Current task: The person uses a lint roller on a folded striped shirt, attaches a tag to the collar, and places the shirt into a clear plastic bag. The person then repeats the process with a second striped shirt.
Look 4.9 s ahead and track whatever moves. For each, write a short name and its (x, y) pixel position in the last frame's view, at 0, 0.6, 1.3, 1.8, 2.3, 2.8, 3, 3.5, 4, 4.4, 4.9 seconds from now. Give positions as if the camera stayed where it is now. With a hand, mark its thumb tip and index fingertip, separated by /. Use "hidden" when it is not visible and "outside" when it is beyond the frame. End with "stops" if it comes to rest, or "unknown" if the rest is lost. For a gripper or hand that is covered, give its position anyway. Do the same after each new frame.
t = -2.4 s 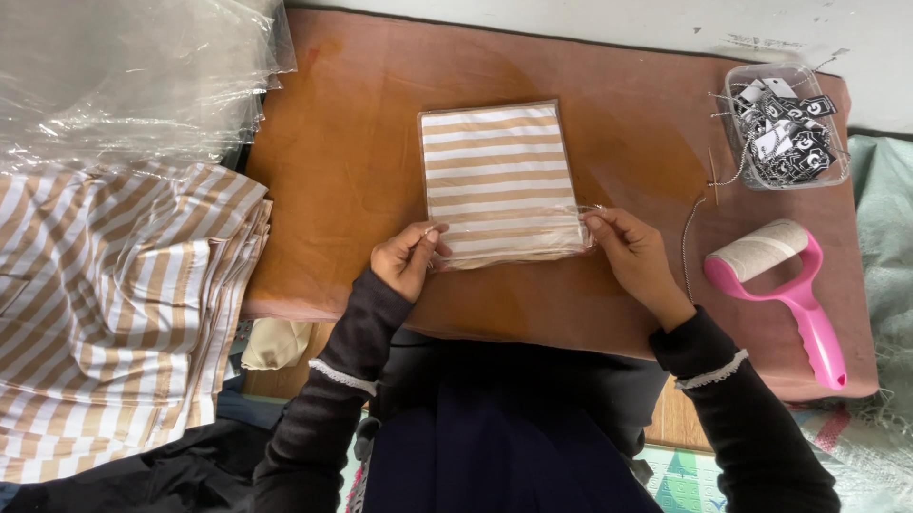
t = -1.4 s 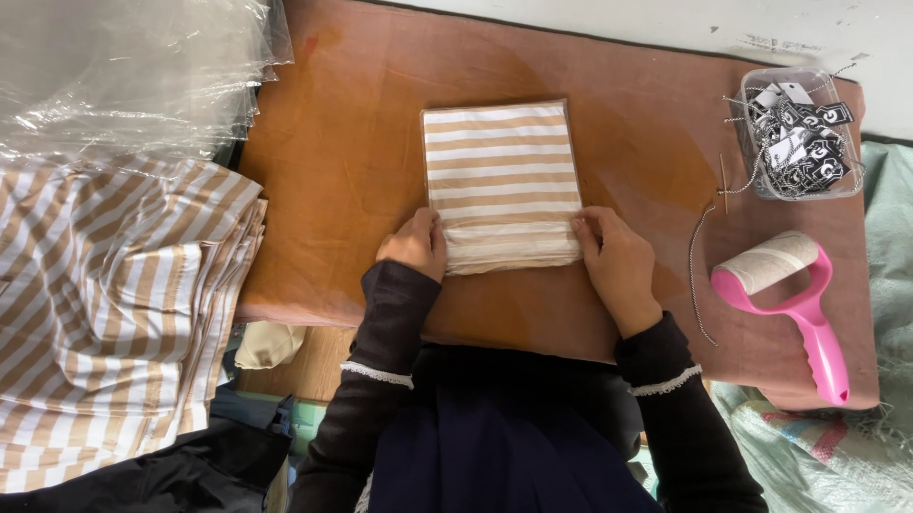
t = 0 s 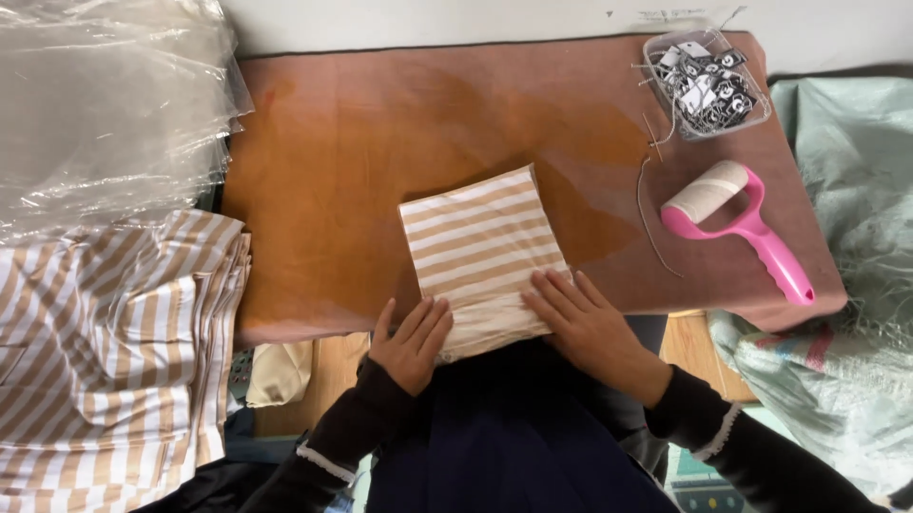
folded striped shirt in clear plastic bag: (482, 262) (562, 227) (514, 220) (588, 294) outside outside outside hidden hidden hidden hidden
tan and white striped T-shirt: (107, 363) (107, 363) (107, 363) (107, 363) (107, 363) (107, 363) (107, 363) (107, 363) (79, 396) (17, 384) outside
left hand: (436, 341)/(453, 312) (441, 203)/(418, 137) (477, 211)/(475, 154) (546, 253)/(542, 236) outside/(865, 483) (699, 445)/(710, 422) (689, 431)/(703, 404) (559, 429)/(574, 384) outside outside (60, 368)/outside
right hand: (543, 342)/(523, 291) (581, 124)/(635, 142) (481, 184)/(488, 146) (593, 326)/(652, 289) outside outside outside (637, 470)/(636, 457) (272, 423)/(254, 414) (101, 428)/(105, 425) outside

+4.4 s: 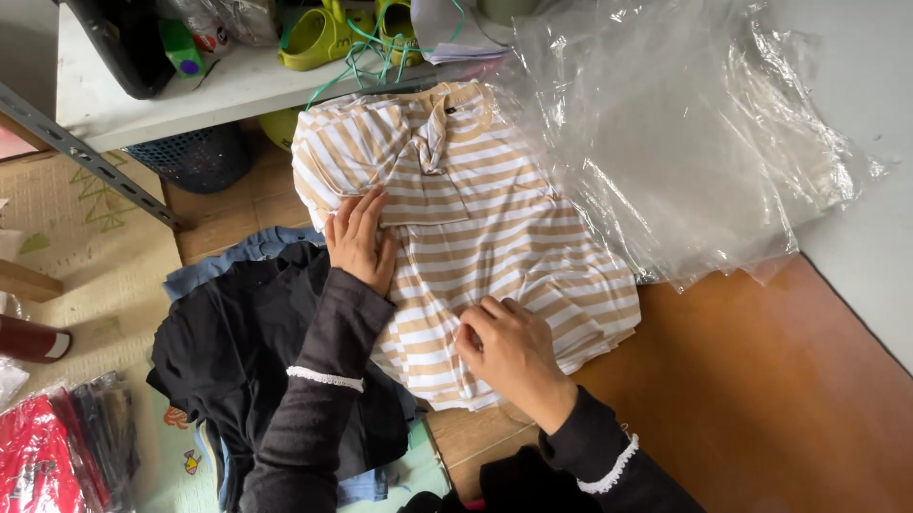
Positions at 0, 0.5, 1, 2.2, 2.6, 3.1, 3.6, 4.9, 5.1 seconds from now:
tan and white striped T-shirt: (464, 242) (531, 208) outside outside outside (775, 501) (823, 511) outside outside
left hand: (391, 236)/(387, 195) (514, 289)/(473, 189) outside outside outside outside (783, 456)/(787, 390) (665, 495)/(678, 462) (653, 492)/(658, 457)
right hand: (461, 329)/(466, 332) (733, 279)/(717, 269) outside outside outside outside outside outside outside

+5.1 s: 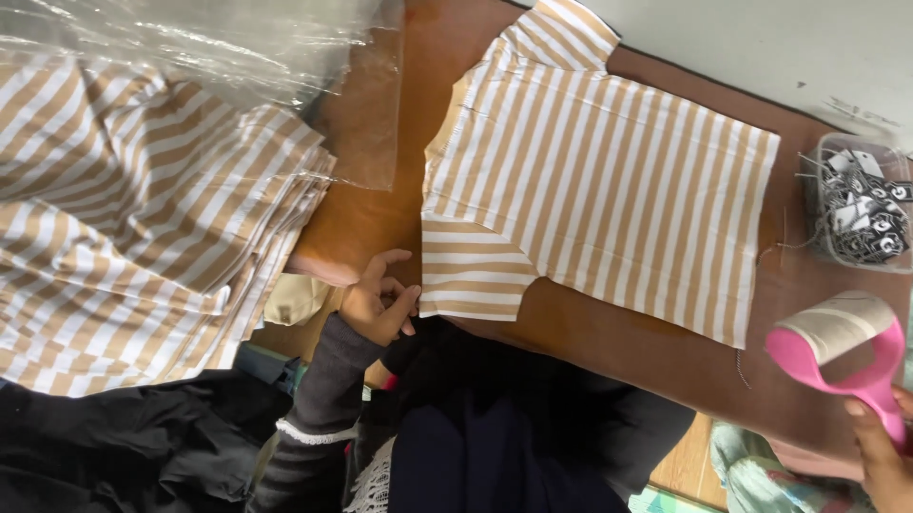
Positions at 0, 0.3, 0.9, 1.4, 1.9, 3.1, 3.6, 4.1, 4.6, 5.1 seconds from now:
tan and white striped T-shirt: (596, 197) (600, 187) (600, 187) (600, 187) (600, 187) (614, 177) (615, 184) (622, 183) (610, 188) (619, 188)
pink lint roller: (849, 356) (595, 278) (544, 282) (484, 210) (464, 81) (749, 191) (619, 217) (849, 260) (796, 254) (709, 267)
left hand: (415, 289)/(409, 257) (362, 298)/(350, 264) (326, 290)/(319, 270) (423, 174)/(415, 131) (522, 142)/(488, 64) (562, 193)/(555, 141) (556, 188)/(558, 140) (561, 189)/(559, 141) (555, 194)/(549, 148) (642, 237)/(637, 187)
right hand: (852, 406)/(866, 387) (627, 321)/(634, 271) (581, 320)/(574, 270) (507, 243)/(500, 204) (483, 114)/(483, 85) (752, 222)/(764, 200) (628, 241)/(630, 208) (850, 299)/(861, 267) (797, 286)/(812, 271) (720, 299)/(736, 273)

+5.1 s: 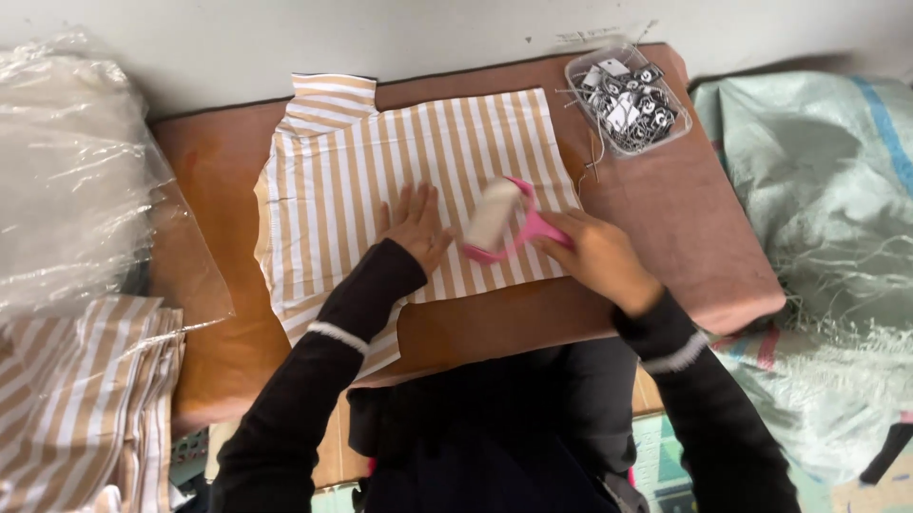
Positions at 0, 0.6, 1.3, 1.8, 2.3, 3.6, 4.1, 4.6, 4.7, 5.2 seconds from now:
tan and white striped T-shirt: (414, 202) (414, 205) (414, 205) (409, 180) (403, 183) (425, 257) (417, 264) (398, 269) (398, 269) (399, 260)
pink lint roller: (514, 224) (691, 210) (682, 203) (682, 203) (682, 203) (682, 203) (682, 203) (617, 220) (510, 278) (321, 239)
left hand: (456, 228)/(436, 191) (634, 358)/(645, 287) (331, 339)/(324, 345) (275, 224)/(254, 208) (274, 261)/(272, 247) (391, 339)/(393, 300) (294, 338)/(255, 298) (218, 409)/(178, 374) (207, 407)/(164, 371) (278, 342)/(214, 299)
right hand: (538, 243)/(537, 215) (704, 237)/(722, 212) (565, 265)/(575, 262) (543, 182)/(544, 164) (565, 225)/(538, 204) (517, 313)/(500, 278) (610, 264)/(607, 226) (615, 291)/(617, 247) (551, 316)/(538, 272) (344, 260)/(323, 231)

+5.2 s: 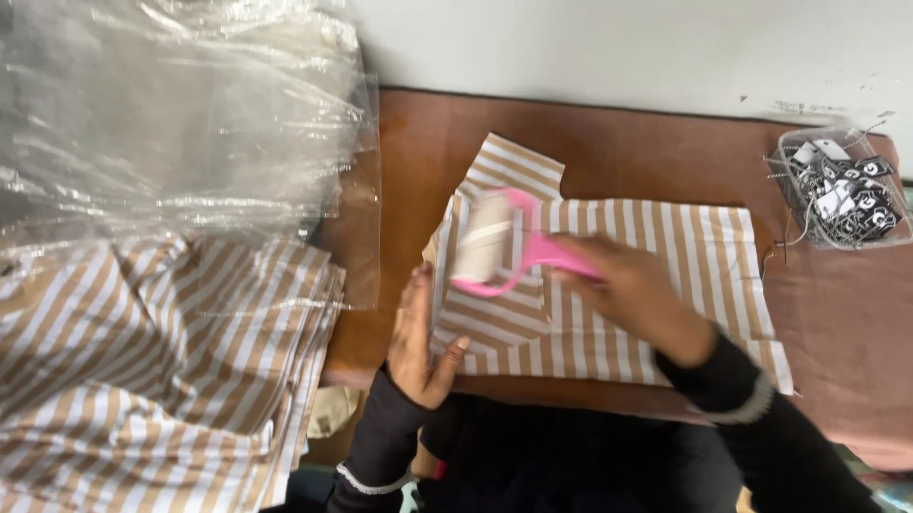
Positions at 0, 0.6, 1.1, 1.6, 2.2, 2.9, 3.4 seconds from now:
tan and white striped T-shirt: (599, 292) (595, 286) (602, 287) (604, 286) (576, 284) (577, 289) (593, 313)
pink lint roller: (516, 247) (488, 149) (821, 312) (900, 333) stops
left hand: (468, 338)/(430, 281) (473, 322)/(467, 279) (473, 324)/(471, 283) (609, 301)/(616, 254) (487, 226)/(483, 184) (486, 163)/(483, 154) (439, 269)/(452, 251)
right hand: (552, 277)/(544, 244) (526, 163)/(520, 137) (872, 347)/(872, 313) (817, 311)/(873, 263) (697, 256)/(712, 214) (709, 222)/(710, 212) (730, 292)/(729, 271)

